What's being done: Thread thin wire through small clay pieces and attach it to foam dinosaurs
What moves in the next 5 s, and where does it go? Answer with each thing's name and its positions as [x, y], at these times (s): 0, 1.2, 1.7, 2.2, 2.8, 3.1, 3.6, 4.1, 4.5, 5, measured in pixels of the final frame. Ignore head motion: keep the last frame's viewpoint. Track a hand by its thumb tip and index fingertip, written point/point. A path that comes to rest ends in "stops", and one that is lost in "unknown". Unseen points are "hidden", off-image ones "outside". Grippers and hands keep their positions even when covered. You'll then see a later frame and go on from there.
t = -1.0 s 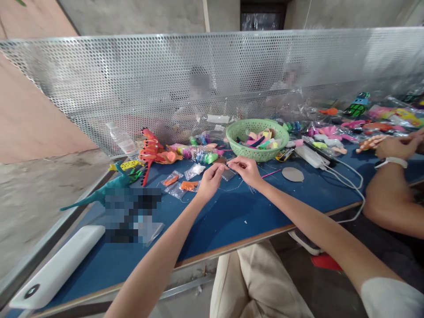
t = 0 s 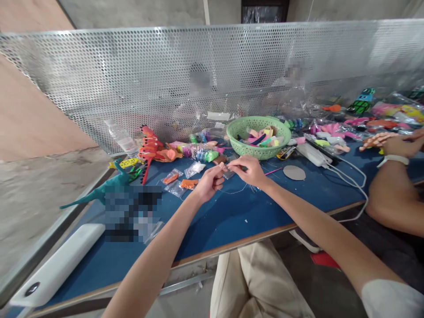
thin silver wire: [226, 168] [228, 170] [226, 170] [225, 168] [227, 169] [229, 169] [231, 178] [230, 180] [228, 179] [229, 173]
left hand: [224, 164]/[224, 172] [227, 170]/[228, 178] [225, 175]/[227, 176] [225, 171]/[224, 173] [220, 173]/[223, 175] [225, 172]/[225, 174] [230, 182]/[232, 184] [230, 185]/[232, 184] [231, 183]/[230, 182] [226, 177]/[227, 178]
right hand: [230, 169]/[228, 169] [231, 167]/[229, 170] [228, 169]/[228, 174] [230, 168]/[227, 167] [229, 167]/[229, 172] [233, 168]/[232, 170] [232, 176]/[232, 178] [231, 179]/[230, 181] [230, 178]/[228, 180] [231, 172]/[230, 175]

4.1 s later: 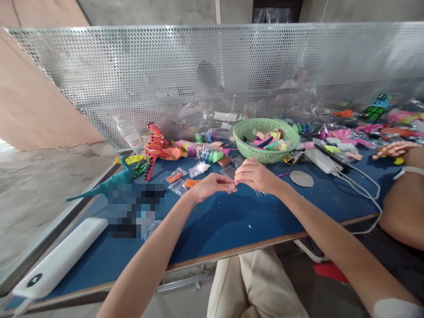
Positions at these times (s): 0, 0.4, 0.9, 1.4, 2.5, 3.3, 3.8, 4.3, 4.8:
thin silver wire: [235, 183] [234, 182] [234, 175] [233, 172] [232, 188] [232, 178] [229, 180] [231, 175] [233, 177]
left hand: [236, 189]/[237, 187] [236, 186]/[235, 185] [231, 179]/[232, 180] [227, 175]/[229, 179] [234, 192]/[233, 195] [229, 181]/[229, 183] [225, 181]/[224, 184] [227, 178]/[229, 179] [228, 178]/[229, 180]
right hand: [237, 182]/[235, 184] [236, 181]/[233, 182] [237, 175]/[235, 177] [234, 171]/[234, 174] [236, 187]/[232, 189] [233, 178]/[234, 180] [234, 183]/[231, 182] [235, 174]/[233, 176] [235, 175]/[235, 177]

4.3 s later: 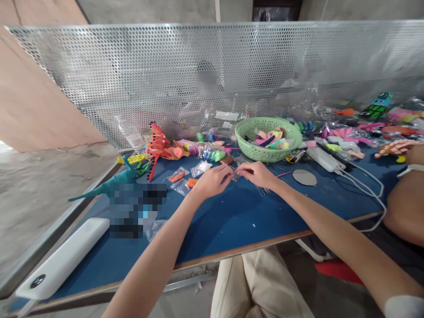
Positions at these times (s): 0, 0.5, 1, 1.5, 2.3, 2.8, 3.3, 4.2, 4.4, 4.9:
thin silver wire: [235, 173] [237, 175] [234, 177] [237, 181] [235, 156] [236, 156] [235, 164] [240, 178] [240, 177] [240, 170]
left hand: [231, 176]/[234, 177] [232, 177]/[233, 179] [232, 177]/[231, 180] [224, 173]/[227, 167] [238, 173]/[228, 158] [242, 174]/[232, 161] [243, 176]/[233, 161] [247, 184]/[245, 178] [247, 182]/[243, 179] [234, 168]/[236, 177]
right hand: [239, 173]/[236, 174] [239, 174]/[239, 175] [242, 176]/[236, 176] [246, 169]/[240, 168] [241, 168]/[235, 161] [239, 168]/[239, 166] [242, 164]/[238, 159] [249, 168]/[246, 168] [249, 164]/[246, 165] [250, 156]/[244, 155]

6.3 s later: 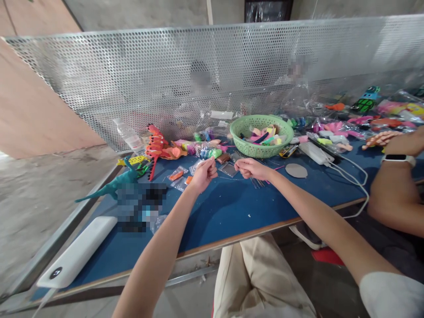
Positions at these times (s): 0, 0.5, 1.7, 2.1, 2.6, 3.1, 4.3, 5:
teal foam dinosaur: [121, 184] [121, 184] [121, 184] [121, 184] [123, 180] hidden [214, 148] [208, 146]
thin silver wire: [227, 169] [229, 173] [224, 182] [224, 177] [211, 185] [211, 185] [226, 175] [225, 175]
left hand: [215, 158]/[211, 168] [220, 168]/[221, 169] [222, 181]/[225, 175] [218, 176]/[221, 173] [127, 187]/[119, 171] unknown
right hand: [237, 163]/[238, 171] [240, 165]/[238, 165] [228, 182]/[222, 174] [229, 180]/[223, 172] [228, 184]/[221, 176] [229, 185]/[222, 176] [225, 171]/[227, 178] [225, 175]/[226, 182]

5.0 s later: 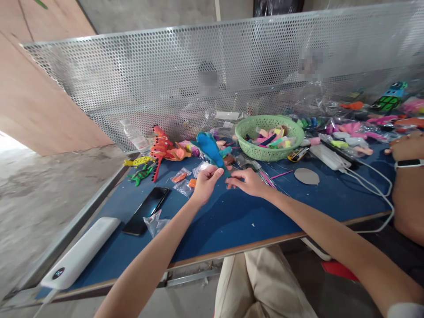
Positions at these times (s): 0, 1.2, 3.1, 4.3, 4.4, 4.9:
thin silver wire: [229, 180] [229, 186] [254, 205] [214, 106] [211, 126] [213, 172]
left hand: [224, 171]/[222, 179] [221, 174]/[216, 177] [211, 163]/[212, 168] [215, 171]/[213, 163] [213, 171]/[211, 163] [204, 169]/[209, 161]
right hand: [228, 181]/[229, 188] [228, 185]/[230, 193] [241, 185]/[242, 182] [236, 113]/[227, 112] [226, 136]/[217, 132] [223, 175]/[211, 172]

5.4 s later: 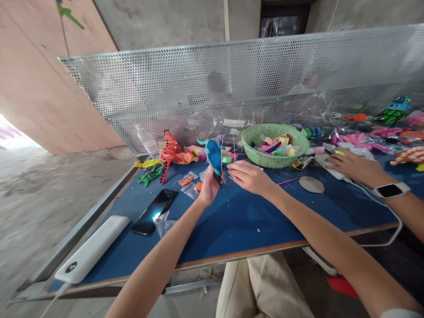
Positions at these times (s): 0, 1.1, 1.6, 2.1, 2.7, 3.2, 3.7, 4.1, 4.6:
teal foam dinosaur: [214, 156] [219, 158] [221, 159] [227, 165] [227, 172] [225, 174] [224, 182] stops
thin silver wire: [223, 163] [227, 170] [231, 172] [231, 181] [228, 187] [228, 184] [228, 171] stops
left hand: [212, 168]/[219, 170] [220, 172]/[223, 171] [220, 167]/[219, 174] [224, 170]/[230, 180] [228, 174]/[229, 174] [225, 177]/[228, 179] [224, 181]/[226, 188] [221, 176]/[225, 190] [221, 172]/[226, 188]
right hand: [233, 178]/[224, 176] [231, 185]/[229, 186] [240, 174]/[233, 173] [237, 168]/[238, 172] [236, 172]/[239, 175] [235, 173]/[241, 171] [236, 186]/[230, 171] [235, 188]/[232, 174] [236, 189]/[233, 173]

